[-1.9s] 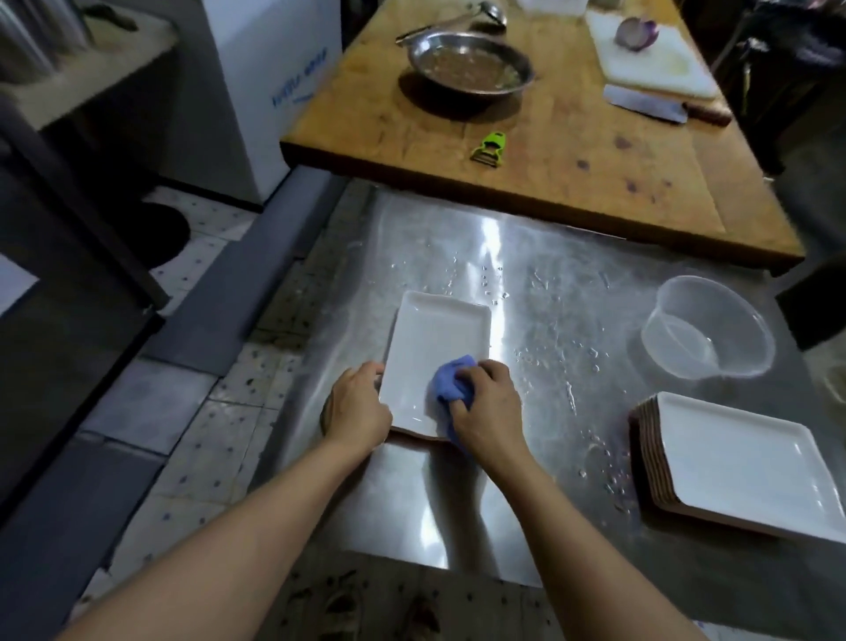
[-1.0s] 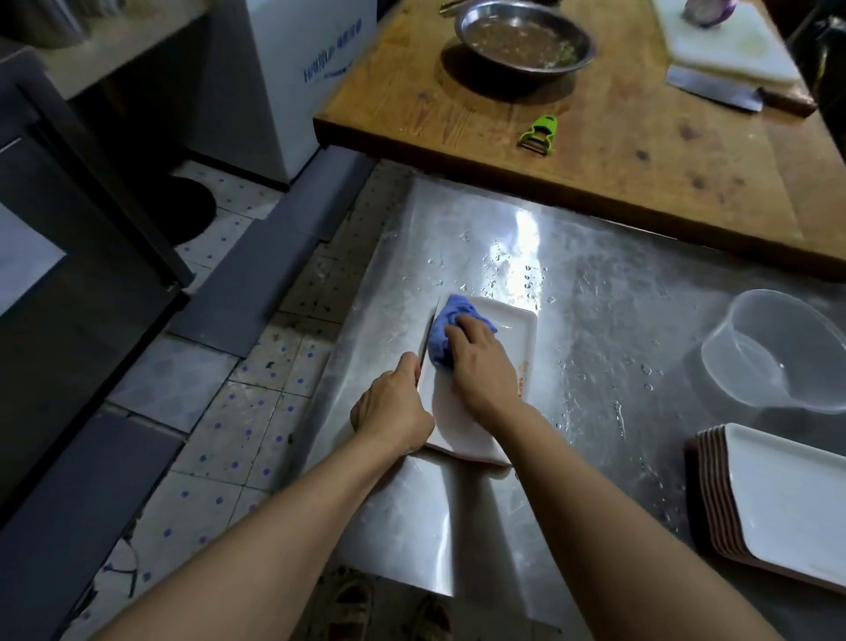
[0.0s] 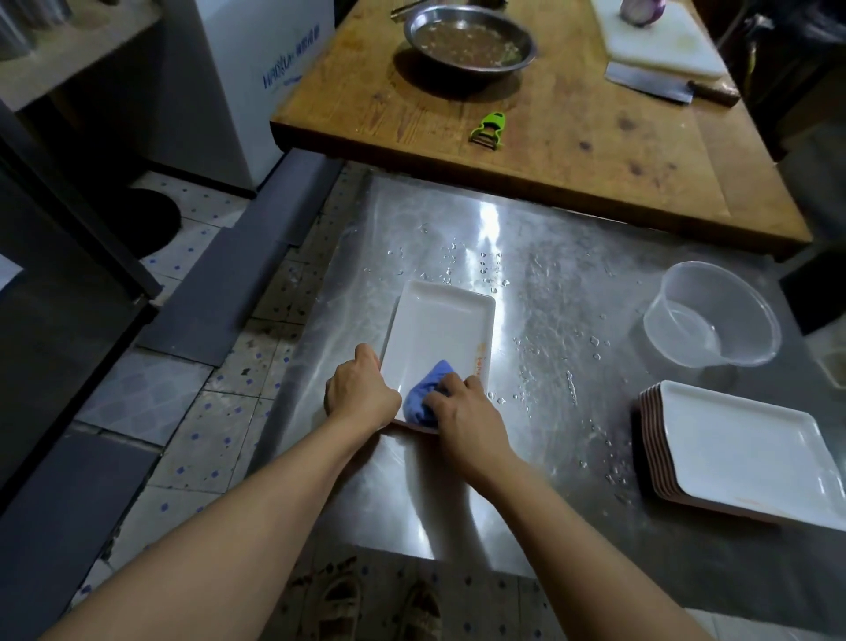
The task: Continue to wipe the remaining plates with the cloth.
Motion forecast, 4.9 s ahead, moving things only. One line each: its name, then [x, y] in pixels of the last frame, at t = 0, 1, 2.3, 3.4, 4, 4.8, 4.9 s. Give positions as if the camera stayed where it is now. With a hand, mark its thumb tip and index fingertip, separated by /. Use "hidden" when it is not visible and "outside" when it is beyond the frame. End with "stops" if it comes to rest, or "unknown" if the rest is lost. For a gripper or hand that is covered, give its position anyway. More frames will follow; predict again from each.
blue cloth: [426, 394] [585, 304] [680, 257] [599, 321] [571, 244] [612, 275] [620, 307]
rectangular white plate with red underside: [438, 355] [459, 317] [545, 285] [529, 267] [585, 345] [576, 350] [548, 321]
left hand: [382, 389]/[372, 365] [380, 326]/[398, 309] [454, 299]/[481, 299] [542, 266]/[550, 264] [555, 320]/[605, 299] [556, 326]/[565, 305] [527, 297]/[542, 276]
right hand: [439, 403]/[429, 396] [608, 329]/[594, 320] [662, 253]/[658, 255] [635, 355]/[635, 324] [583, 284]/[547, 218] [638, 293]/[612, 267] [648, 322]/[619, 300]

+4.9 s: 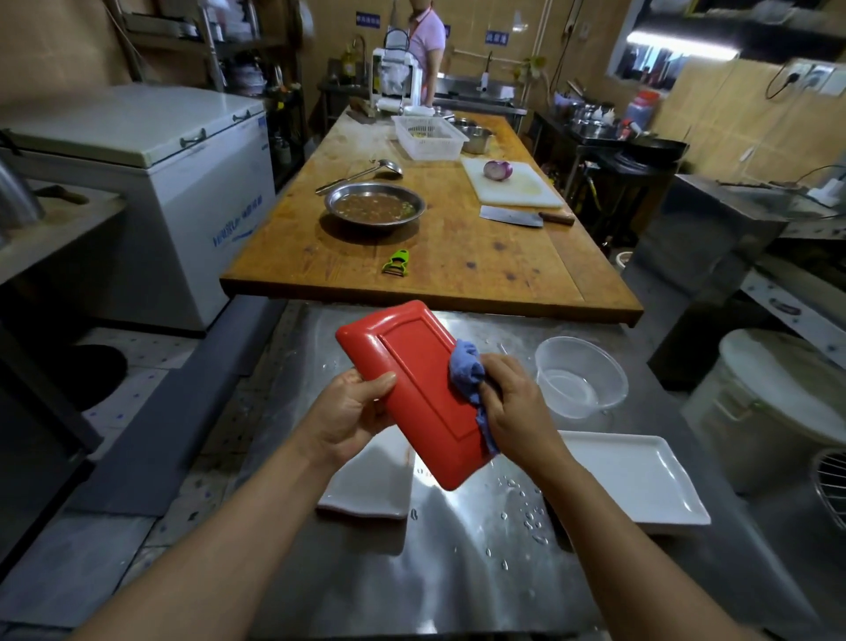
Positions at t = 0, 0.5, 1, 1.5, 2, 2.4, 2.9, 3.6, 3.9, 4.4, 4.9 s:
blue cloth: [468, 375] [493, 411] [586, 457] [743, 512] [765, 531] [755, 527] [674, 487] [406, 450] [380, 468] [337, 460] [357, 414]
rectangular white plate with red underside: [419, 393] [437, 380] [512, 376] [618, 437] [617, 466] stops
rectangular white plate with red underside: [374, 473] [374, 473] [374, 473] [374, 473] [374, 473] [374, 473] [374, 473] [374, 473] [371, 446] [373, 443] [373, 455]
left hand: [400, 378]/[409, 363] [424, 375]/[426, 362] [514, 371]/[518, 366] [642, 455]/[647, 449] [656, 489]/[653, 485] [653, 501]/[652, 495] [612, 485]/[597, 441] [352, 477]/[337, 444] [319, 488]/[317, 468] [319, 479]/[321, 479] [325, 480]/[322, 464]
right hand: [487, 383]/[466, 371] [502, 425]/[492, 401] [604, 460]/[596, 437] [769, 505]/[773, 491] [787, 523]/[799, 512] [774, 520]/[787, 506] [686, 480]/[694, 463] [416, 442]/[409, 425] [389, 474]/[385, 464] [341, 480]/[331, 470] [362, 431]/[359, 407]

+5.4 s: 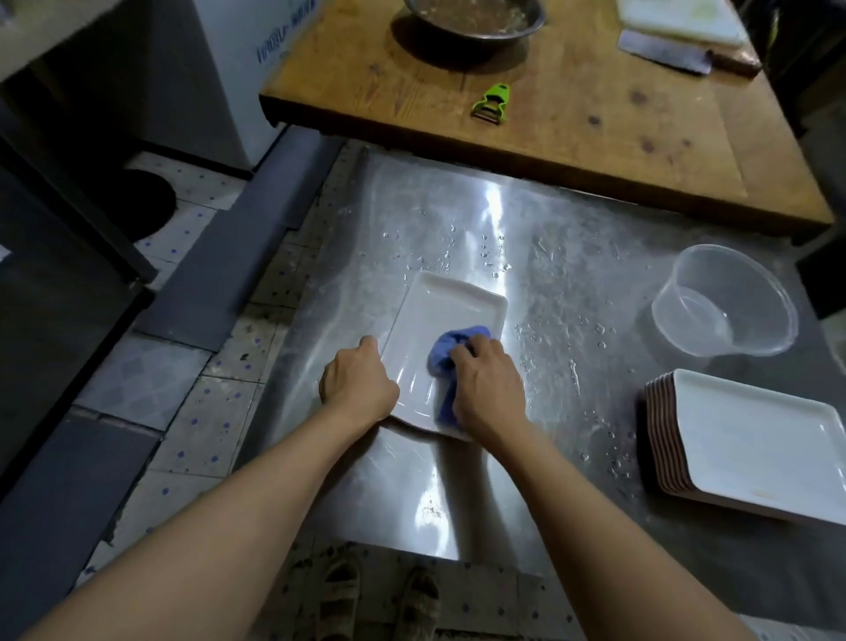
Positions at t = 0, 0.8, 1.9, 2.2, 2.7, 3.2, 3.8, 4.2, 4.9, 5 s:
blue cloth: [452, 362] [437, 403] [469, 294] [457, 356] [617, 267] [665, 149] [673, 248] [590, 330] [640, 304] [629, 315]
rectangular white plate with red underside: [440, 353] [440, 350] [484, 323] [494, 300] [505, 283] [527, 286] [534, 243] [532, 202] [538, 220] [530, 239]
left hand: [373, 377]/[369, 358] [372, 383]/[367, 370] [406, 343]/[423, 327] [412, 329]/[434, 312] [415, 284]/[440, 272] [411, 243]/[438, 246] [419, 247]/[443, 250] [445, 274]/[456, 253] [598, 199]/[568, 212] [563, 240]/[555, 229]
right hand: [464, 370]/[457, 348] [457, 426]/[439, 405] [467, 319]/[453, 281] [466, 389]/[446, 369] [653, 271]/[633, 241] [662, 127]/[658, 105] [667, 218]/[672, 218] [604, 287]/[601, 281] [674, 347]/[669, 314] [656, 355]/[656, 321]

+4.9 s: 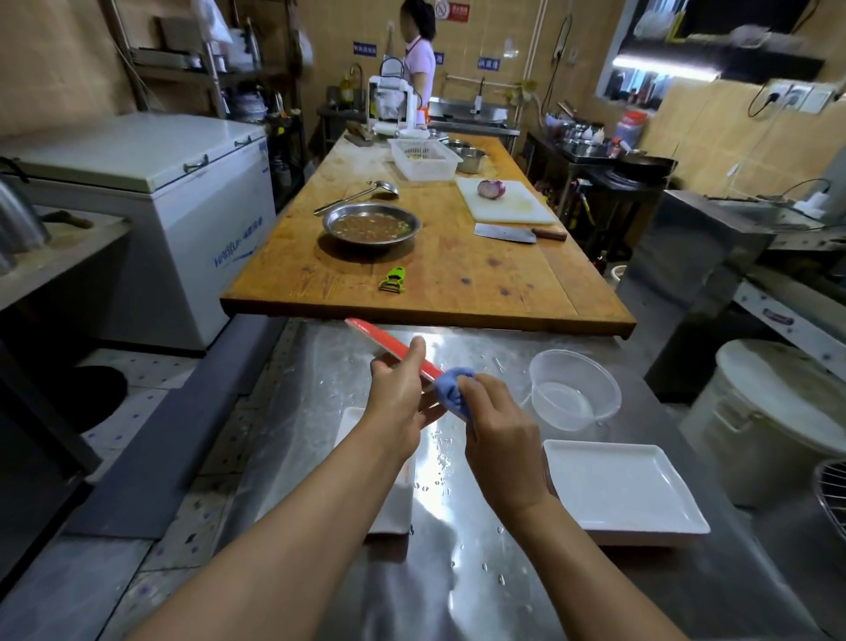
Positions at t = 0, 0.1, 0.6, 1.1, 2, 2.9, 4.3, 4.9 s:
blue cloth: [452, 391] [449, 398] [432, 402] [414, 360] [464, 435] [662, 492] [722, 523] [543, 468]
rectangular white plate with red underside: [403, 355] [403, 367] [437, 391] [449, 425] [404, 388] [592, 396] [608, 476] [627, 483]
left hand: [420, 341]/[415, 349] [413, 364]/[412, 359] [421, 387]/[432, 366] [423, 398]/[434, 379] [392, 386]/[391, 365] [577, 419]/[584, 424] [652, 525]/[637, 508] [479, 463]/[466, 426]
right hand: [477, 412]/[465, 393] [472, 419]/[460, 399] [434, 393]/[409, 368] [417, 343]/[403, 317] [473, 426]/[457, 403] [687, 479]/[682, 465] [752, 512]/[753, 500] [564, 446]/[562, 438]

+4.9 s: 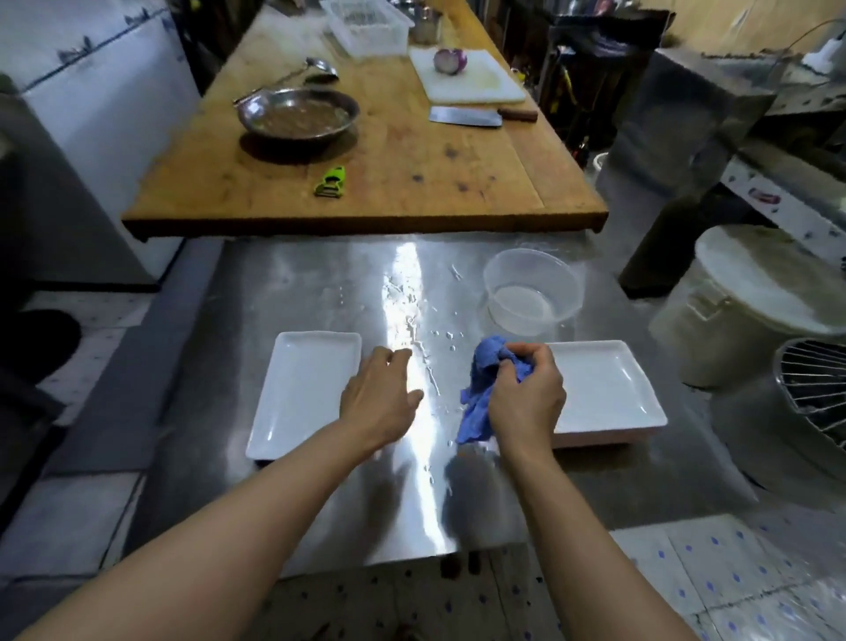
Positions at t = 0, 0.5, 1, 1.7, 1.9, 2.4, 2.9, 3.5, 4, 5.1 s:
blue cloth: [485, 383] [334, 389] [319, 412] [286, 431] [288, 391] [335, 320] [340, 362] [348, 377] [351, 266] [406, 276]
rectangular white plate with red underside: [305, 394] [305, 394] [307, 393] [314, 378] [321, 373] [301, 355] [319, 317] [317, 296] [316, 332] [314, 333]
left hand: [419, 383]/[407, 343] [276, 420]/[261, 390] [258, 441]/[257, 418] [275, 433]/[289, 394] [268, 428]/[287, 384] [248, 408]/[262, 355] [275, 386]/[282, 333] [277, 358]/[271, 316] [250, 359]/[263, 319] [235, 330]/[252, 319]
right hand: [509, 358]/[506, 349] [351, 369]/[342, 357] [328, 407]/[327, 407] [287, 425]/[267, 409] [287, 379]/[269, 364] [350, 310]/[348, 295] [356, 358]/[352, 333] [357, 412]/[353, 383] [380, 244]/[366, 231] [411, 256]/[424, 261]

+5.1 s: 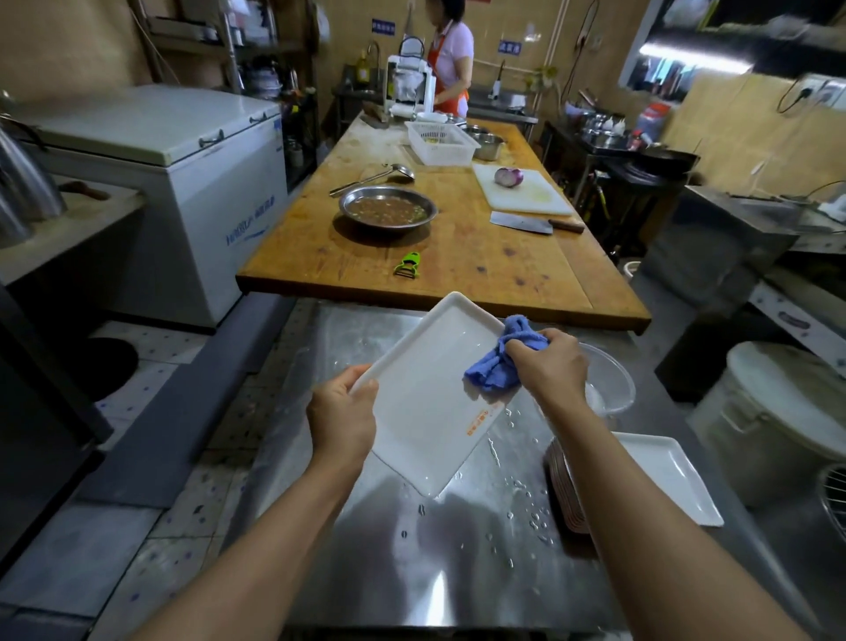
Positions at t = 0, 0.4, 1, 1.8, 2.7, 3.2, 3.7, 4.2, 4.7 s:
blue cloth: [502, 355] [479, 378] [518, 393] [490, 434] [492, 368] [516, 411] [465, 449] [470, 511] [460, 524]
rectangular white plate with red underside: [435, 393] [447, 349] [469, 336] [428, 375] [474, 419] [437, 381] [409, 378] [374, 407] [400, 403]
left hand: [368, 382]/[385, 374] [382, 379]/[390, 364] [437, 377]/[402, 373] [426, 385]/[428, 374] [457, 419]/[459, 393] [435, 389]/[433, 368] [411, 392]/[407, 378] [372, 417]/[370, 402] [398, 410]/[398, 394]
right hand: [510, 340]/[518, 345] [485, 370]/[488, 374] [518, 385]/[527, 380] [493, 424]/[480, 396] [503, 357]/[484, 332] [519, 403]/[502, 374] [472, 462]/[454, 433] [480, 505]/[471, 484] [471, 417]/[490, 393]

